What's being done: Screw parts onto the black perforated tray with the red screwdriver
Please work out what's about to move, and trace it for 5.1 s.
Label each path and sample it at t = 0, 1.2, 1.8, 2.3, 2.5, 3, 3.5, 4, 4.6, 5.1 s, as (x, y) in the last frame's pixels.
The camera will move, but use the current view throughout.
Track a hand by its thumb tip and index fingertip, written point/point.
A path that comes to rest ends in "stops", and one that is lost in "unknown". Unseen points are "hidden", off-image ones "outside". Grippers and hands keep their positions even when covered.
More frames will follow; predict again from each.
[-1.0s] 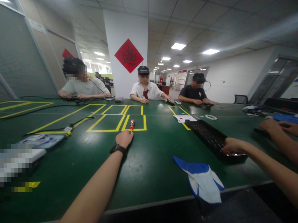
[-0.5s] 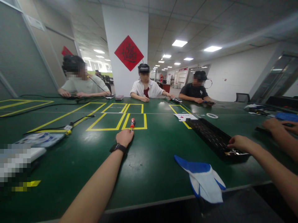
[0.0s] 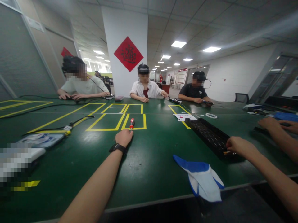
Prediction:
red-handled screwdriver: (132, 125) (134, 124) (135, 124) (134, 122) (131, 124) (123, 119) (151, 110) (170, 127) (165, 130) (165, 130)
black perforated tray: (213, 138) (213, 138) (213, 138) (212, 137) (205, 133) (152, 132) (148, 133) stops
small brass part: hidden (229, 151) (228, 142) (212, 140) (205, 135) (152, 136) (147, 136) (147, 136) (145, 134) (141, 136)
left hand: (133, 131)/(130, 136) (134, 131)/(130, 136) (134, 131)/(131, 136) (135, 131)/(131, 135) (133, 131)/(131, 134) (128, 126)/(129, 133) (146, 126)/(143, 133) (136, 130)/(134, 124) (135, 128)/(136, 123) (136, 128)/(136, 123)

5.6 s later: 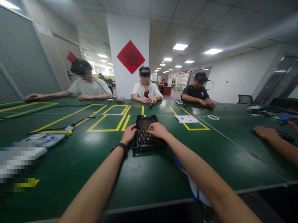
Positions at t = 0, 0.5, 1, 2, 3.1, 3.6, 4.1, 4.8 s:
small brass part: (148, 131) (142, 138) (142, 144) stops
right hand: (149, 132)/(149, 131) (146, 139)/(145, 137) (146, 145)/(144, 143) stops

